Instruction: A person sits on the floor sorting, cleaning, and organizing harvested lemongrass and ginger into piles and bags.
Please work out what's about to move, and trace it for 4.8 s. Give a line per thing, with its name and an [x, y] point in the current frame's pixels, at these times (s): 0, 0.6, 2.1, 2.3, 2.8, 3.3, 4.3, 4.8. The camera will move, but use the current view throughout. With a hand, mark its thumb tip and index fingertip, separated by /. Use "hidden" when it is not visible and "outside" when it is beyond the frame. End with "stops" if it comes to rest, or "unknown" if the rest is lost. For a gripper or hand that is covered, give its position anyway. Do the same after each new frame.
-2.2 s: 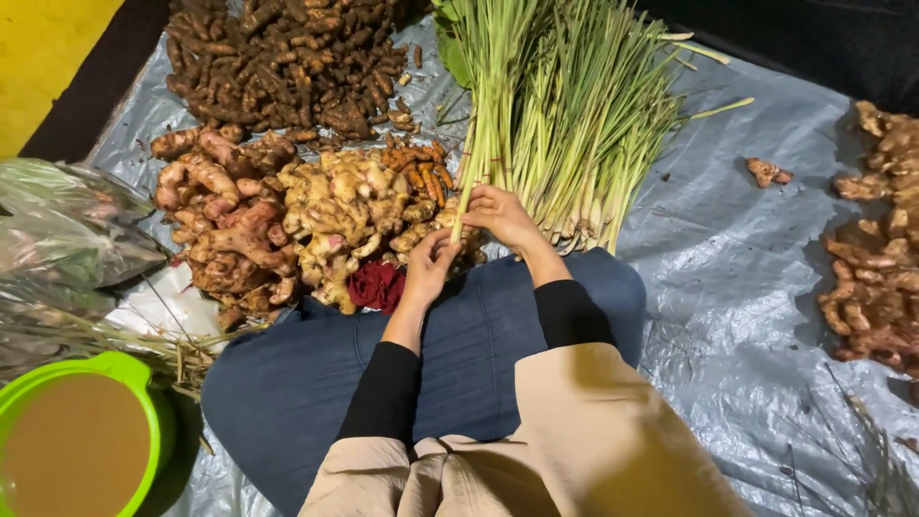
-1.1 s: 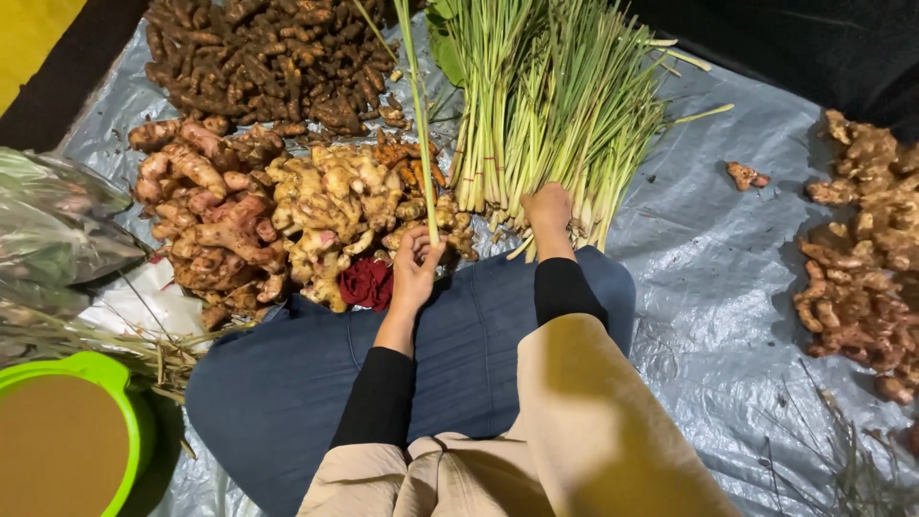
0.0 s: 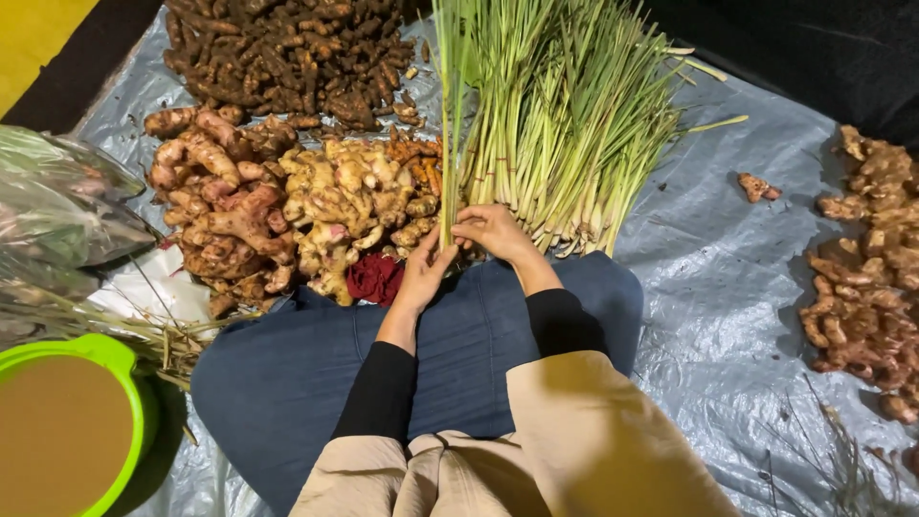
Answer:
bunch of lemongrass stalks: [448, 122] [434, 117] [312, 157] [311, 153] [294, 178] [312, 239] [332, 345] [378, 335]
left hand: [455, 250]/[445, 223] [450, 247]/[448, 223] [409, 250]/[401, 227] [409, 248]/[399, 225] [410, 248]/[395, 223] [435, 264]/[428, 238] [403, 252]/[386, 255] [413, 248]/[406, 259]
right hand: [453, 231]/[453, 222] [531, 192]/[553, 185] [409, 263]/[408, 248] [411, 257]/[410, 241] [416, 256]/[418, 236] [446, 240]/[444, 220] [430, 235]/[431, 236] [425, 238]/[425, 237]

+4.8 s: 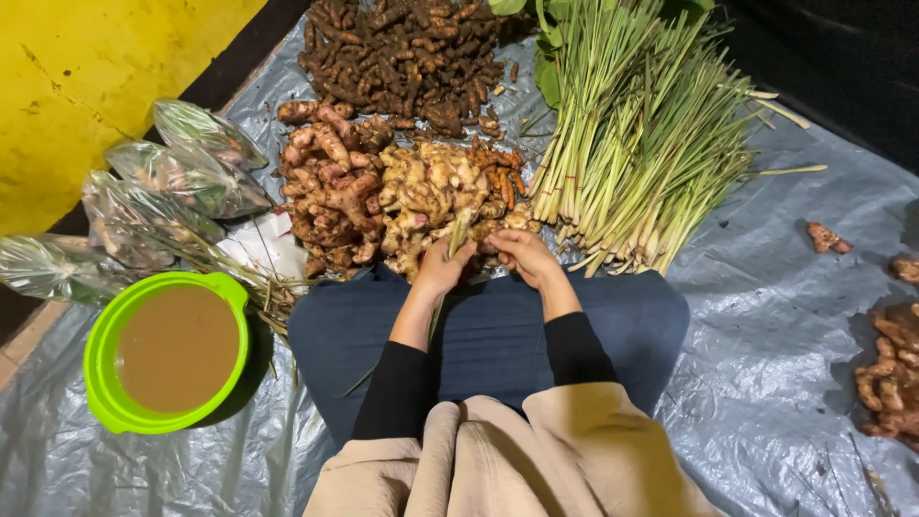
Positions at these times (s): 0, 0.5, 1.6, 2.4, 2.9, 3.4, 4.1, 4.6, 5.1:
bunch of lemongrass stalks: [434, 319] [436, 316] [394, 314] [425, 320] [375, 281] [414, 169] [436, 150] [460, 148] [464, 150]
left hand: [478, 243]/[470, 252] [482, 247]/[477, 253] [480, 262]/[472, 237] [462, 227]/[453, 220] [468, 255]/[470, 244] [472, 229]/[468, 203] [462, 213]/[457, 197] [480, 223]/[471, 209] [495, 221]/[487, 213]
right hand: [490, 236]/[490, 236] [521, 224]/[514, 232] [478, 251]/[491, 214] [527, 222]/[492, 211] [484, 225]/[482, 208] [501, 235]/[498, 227] [477, 253]/[482, 240] [481, 243]/[487, 231] [482, 245]/[475, 247]

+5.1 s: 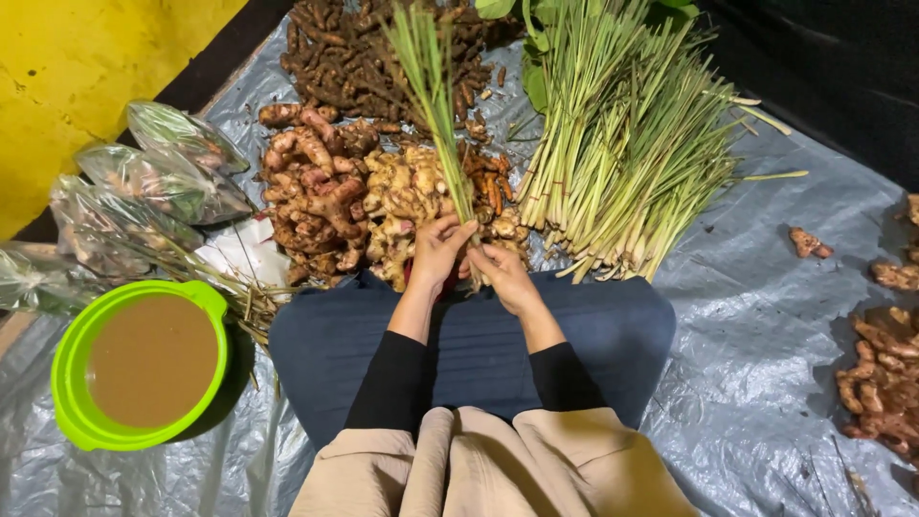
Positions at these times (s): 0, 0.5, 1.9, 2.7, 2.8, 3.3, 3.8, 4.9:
bunch of lemongrass stalks: [448, 155] [484, 160] [469, 160] [459, 161] [455, 165] [451, 168] [501, 152] [581, 102]
left hand: [480, 225]/[473, 216] [478, 225]/[493, 228] [479, 216]/[473, 206] [468, 215]/[468, 208] [466, 215]/[467, 210] [456, 208]/[461, 204] [404, 215]/[416, 232] [432, 237]/[436, 265]
right hand: [468, 248]/[461, 250] [489, 258]/[476, 250] [481, 260]/[474, 247] [475, 261]/[470, 249] [474, 263]/[470, 250] [474, 264]/[467, 252] [492, 246]/[490, 231] [549, 202]/[571, 195]

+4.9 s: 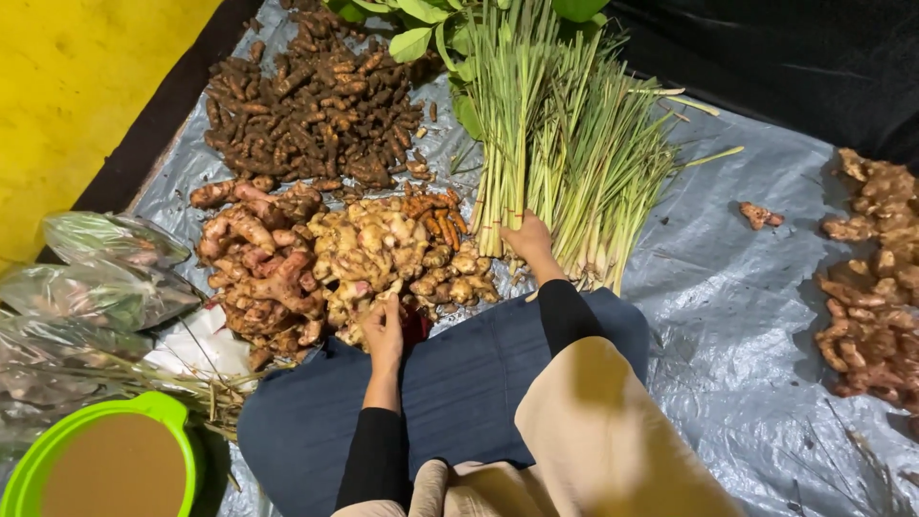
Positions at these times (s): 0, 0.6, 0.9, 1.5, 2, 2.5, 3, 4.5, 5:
bunch of lemongrass stalks: hidden hidden hidden hidden hidden hidden hidden [514, 225] [447, 169]
left hand: [391, 292]/[400, 318] [391, 295]/[399, 319] [392, 296]/[399, 321] [402, 287]/[408, 308] [430, 283]/[432, 299] [441, 279]/[444, 284] [451, 285]/[447, 278] [440, 295]/[444, 284] [450, 295]/[446, 273]
right hand: [503, 229]/[523, 218] [495, 218]/[530, 203] [504, 215]/[537, 204] [504, 219]/[513, 196] [502, 204]/[515, 180] [549, 194]/[548, 189] [562, 225]/[563, 229] [545, 248]/[553, 259] [508, 249]/[512, 250]

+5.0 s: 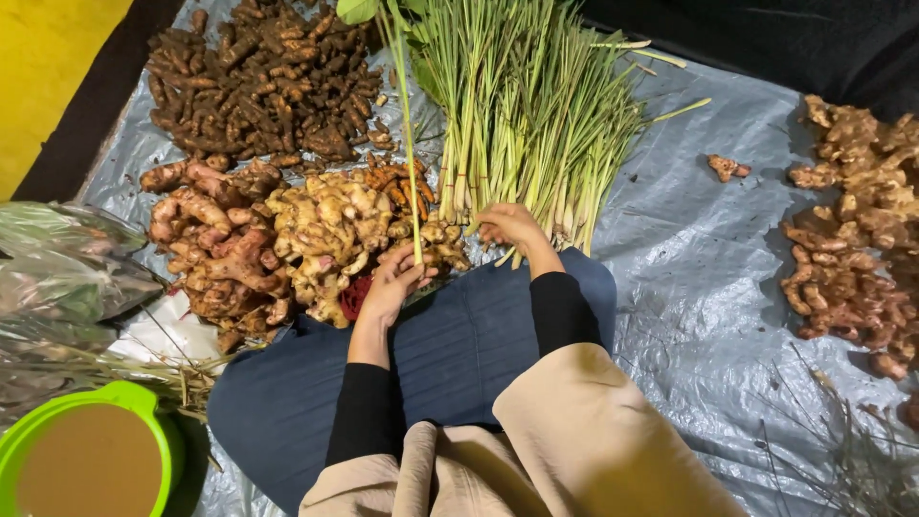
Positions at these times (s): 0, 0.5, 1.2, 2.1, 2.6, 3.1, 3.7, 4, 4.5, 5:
bunch of lemongrass stalks: [408, 136] [440, 137] [434, 138] [405, 140] [379, 143] [370, 137] [326, 154] [296, 180] [312, 306] [310, 394]
left hand: [421, 266]/[416, 245] [435, 261]/[431, 240] [437, 263]/[426, 242] [426, 262]/[413, 242] [411, 267]/[395, 245] [405, 263]/[392, 241] [400, 263]/[391, 241] [392, 260]/[394, 241] [423, 270]/[411, 236] [389, 281]/[383, 272]
right hand: [478, 217]/[483, 217] [444, 249]/[445, 251] [504, 245]/[498, 238] [449, 236]/[447, 237] [413, 282]/[427, 245] [404, 266]/[406, 246] [399, 268]/[400, 242] [427, 260]/[423, 236] [427, 257]/[417, 246] [406, 248]/[391, 240]

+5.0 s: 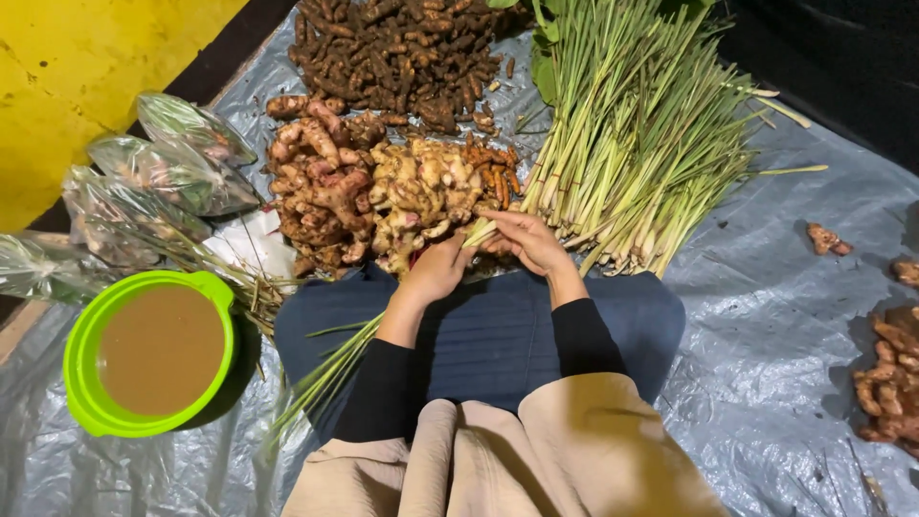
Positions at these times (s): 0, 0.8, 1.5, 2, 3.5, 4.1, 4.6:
bunch of lemongrass stalks: [373, 330] [407, 327] [395, 342] [397, 341] [331, 340] [319, 328] [324, 329]
left hand: [474, 250]/[466, 241] [440, 243]/[452, 251] [407, 245]/[423, 243] [406, 247]/[422, 244] [292, 260]/[313, 247] [262, 273]/[275, 251] [265, 276]/[276, 255]
right hand: [496, 224]/[483, 212] [540, 207]/[541, 206] [453, 284]/[454, 279] [465, 295]/[471, 289] [281, 203]/[280, 196] [271, 226]/[269, 228] [266, 217]/[269, 214]

